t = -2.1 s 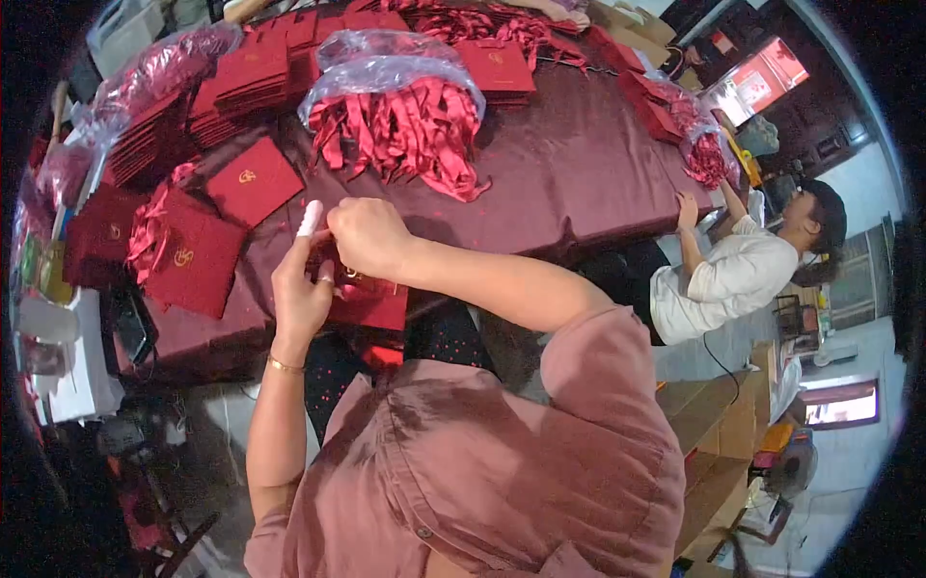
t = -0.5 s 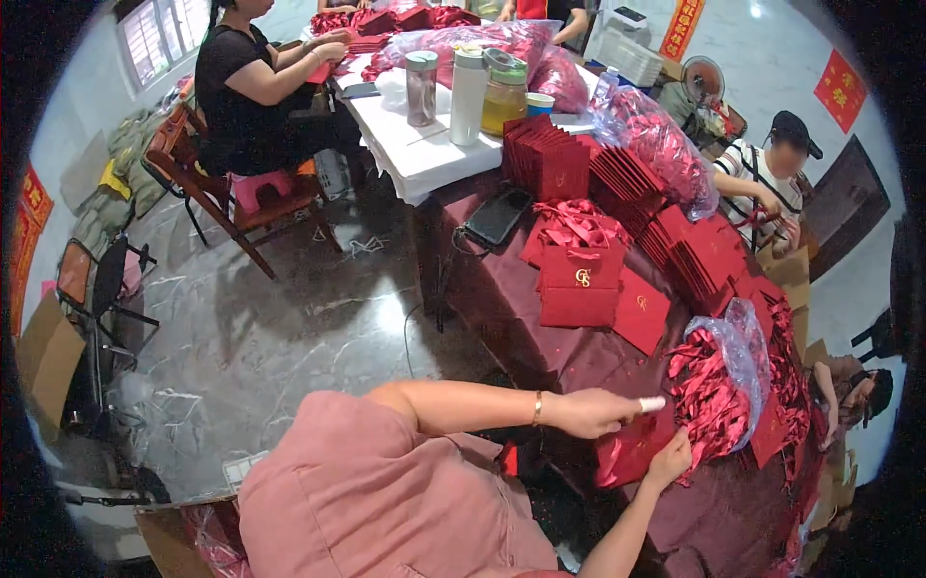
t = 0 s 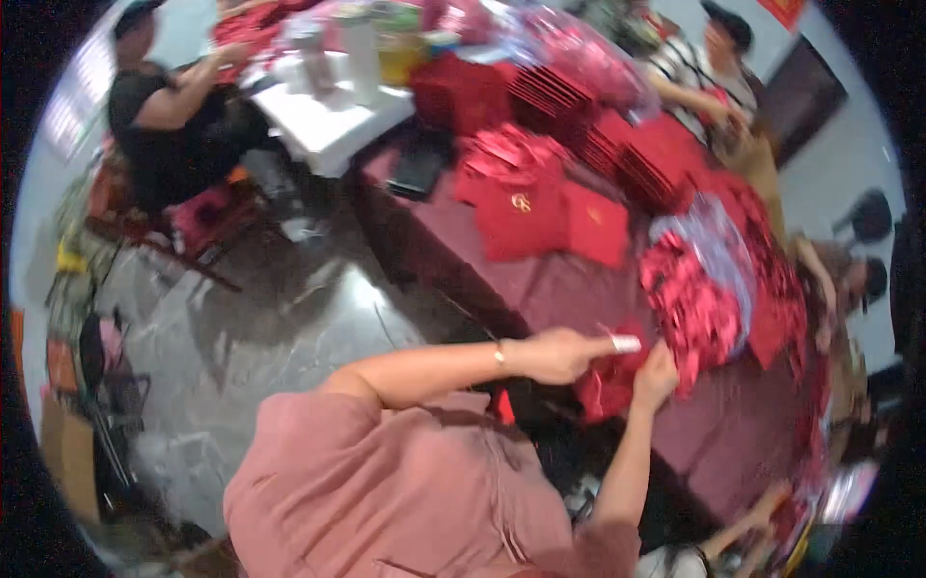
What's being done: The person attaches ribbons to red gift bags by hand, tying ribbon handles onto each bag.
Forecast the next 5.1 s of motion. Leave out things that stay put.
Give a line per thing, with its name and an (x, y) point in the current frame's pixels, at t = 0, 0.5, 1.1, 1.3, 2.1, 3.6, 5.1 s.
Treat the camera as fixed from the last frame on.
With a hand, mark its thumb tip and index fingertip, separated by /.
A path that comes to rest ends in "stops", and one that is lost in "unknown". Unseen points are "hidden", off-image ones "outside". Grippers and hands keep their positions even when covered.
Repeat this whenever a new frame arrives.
red gift bag with gold logo: (612, 379) (608, 365) (653, 362) (606, 352) stops
red satin ribbon: (613, 376) (586, 363) (590, 298) (598, 297) (589, 310) (615, 297) (622, 293)
red satin ribbon: hidden hidden hidden hidden hidden (651, 339) (606, 356)
left hand: (584, 365)/(635, 343) (600, 322)/(597, 317) (570, 262)/(569, 258) (576, 274)/(581, 249) (584, 332)/(600, 299) (579, 331)/(602, 297) (587, 319)/(600, 293)
right hand: (660, 343)/(653, 348) (660, 341)/(653, 354) (659, 387)/(666, 370) (631, 380)/(624, 351) (625, 329)/(627, 322) (612, 325)/(614, 321) (658, 323)/(670, 331)

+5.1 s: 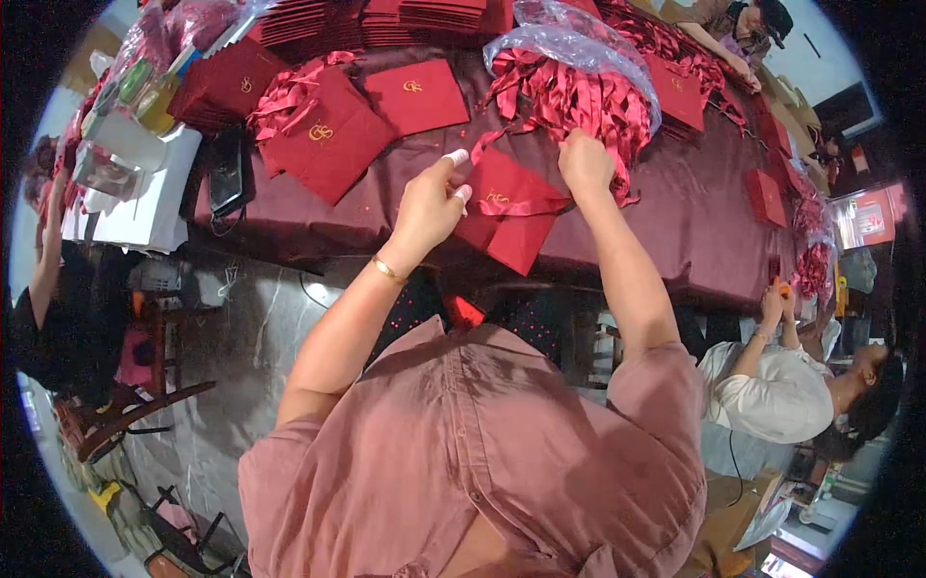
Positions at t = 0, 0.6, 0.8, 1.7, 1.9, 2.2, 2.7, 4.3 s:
red gift bag with gold logo: (506, 211) (509, 211) (507, 210) (502, 235) (508, 233) (482, 175) (505, 192) (512, 192)
red satin ribbon: (486, 140) (489, 138) (488, 138) (478, 125) (475, 123) (471, 118) (504, 142) (448, 164)
red satin ribbon: (524, 207) (541, 210) (541, 230) (523, 239) (534, 244) (507, 179) (525, 200) (515, 198)
left hand: (466, 189)/(463, 155) (477, 177)/(472, 141) (480, 175)/(475, 139) (480, 184)/(498, 134) (480, 180)/(490, 130) (439, 152)/(419, 105) (448, 175)/(472, 128) (443, 163)/(437, 172)
right hand: (555, 143)/(574, 143) (572, 140)/(569, 137) (545, 146)/(542, 141) (505, 178)/(510, 179) (500, 174)/(510, 176) (552, 151)/(552, 146) (546, 169)/(537, 151) (563, 176)/(558, 171)

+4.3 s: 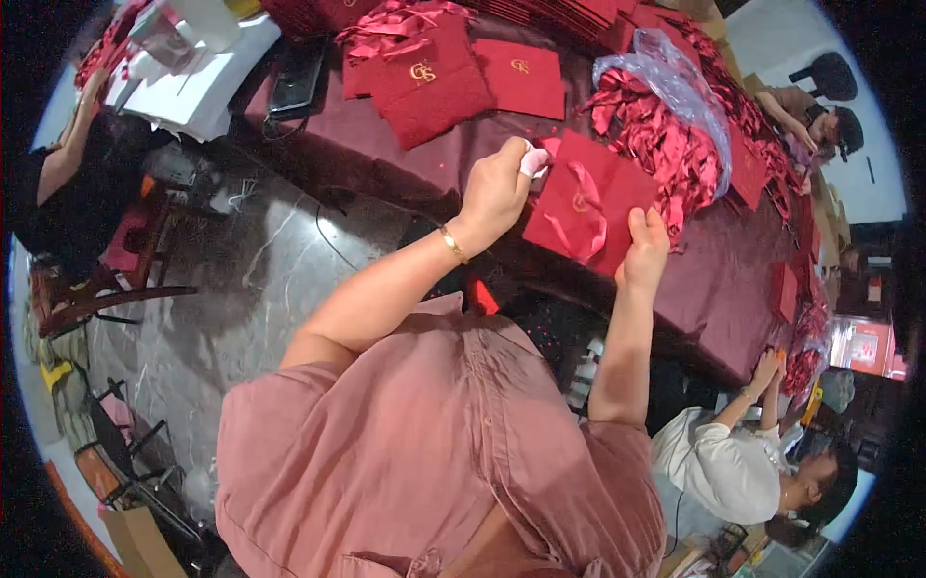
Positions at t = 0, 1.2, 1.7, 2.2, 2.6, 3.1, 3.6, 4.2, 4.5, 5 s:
red gift bag with gold logo: (589, 202) (444, 76) (436, 79) stops
red gift bag with gold logo: (518, 77) (523, 87) (558, 189) (565, 198) (564, 205) (563, 205) (558, 215) (558, 215) (562, 218) (552, 216)
red satin ribbon: (590, 210) (408, 47) stops
red satin ribbon: hidden hidden hidden hidden hidden (635, 184) (617, 186) (614, 187) (620, 183) (553, 204)
left hand: (542, 151)/(529, 157) (426, 122)/(428, 89) (513, 160)/(526, 121) (527, 174)/(553, 134) (524, 185)/(544, 133) (521, 173)/(541, 132) (525, 179)/(544, 139) (526, 181)/(546, 134) (528, 187)/(547, 141) (520, 183)/(529, 138)
right hand: (635, 207)/(631, 200) (521, 126)/(538, 97) (569, 233)/(584, 197) (641, 193)/(636, 182) (646, 195)/(644, 186) (620, 180)/(624, 177) (551, 180)/(556, 174) (545, 186)/(549, 182) (550, 185)/(553, 184) (567, 166)/(579, 168)

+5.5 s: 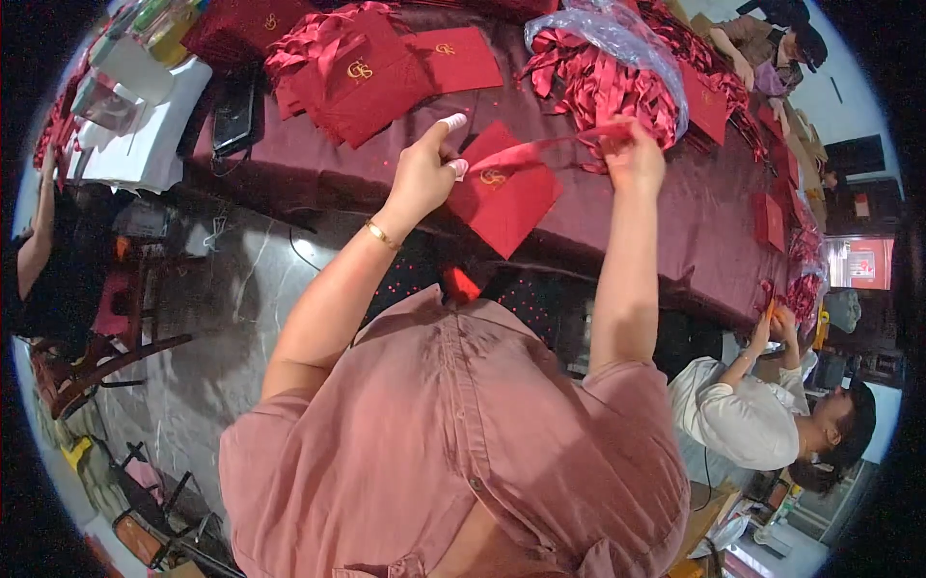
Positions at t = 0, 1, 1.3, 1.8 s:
red satin ribbon: (535, 147) (551, 199) (529, 215) (528, 220)
left hand: (464, 166)/(461, 122) (479, 148)/(487, 105) (492, 152)/(505, 101) (494, 158)/(511, 100)
right hand: (630, 119)/(623, 118) (580, 166)/(582, 193) (522, 156)/(532, 164) (520, 148)/(532, 158)

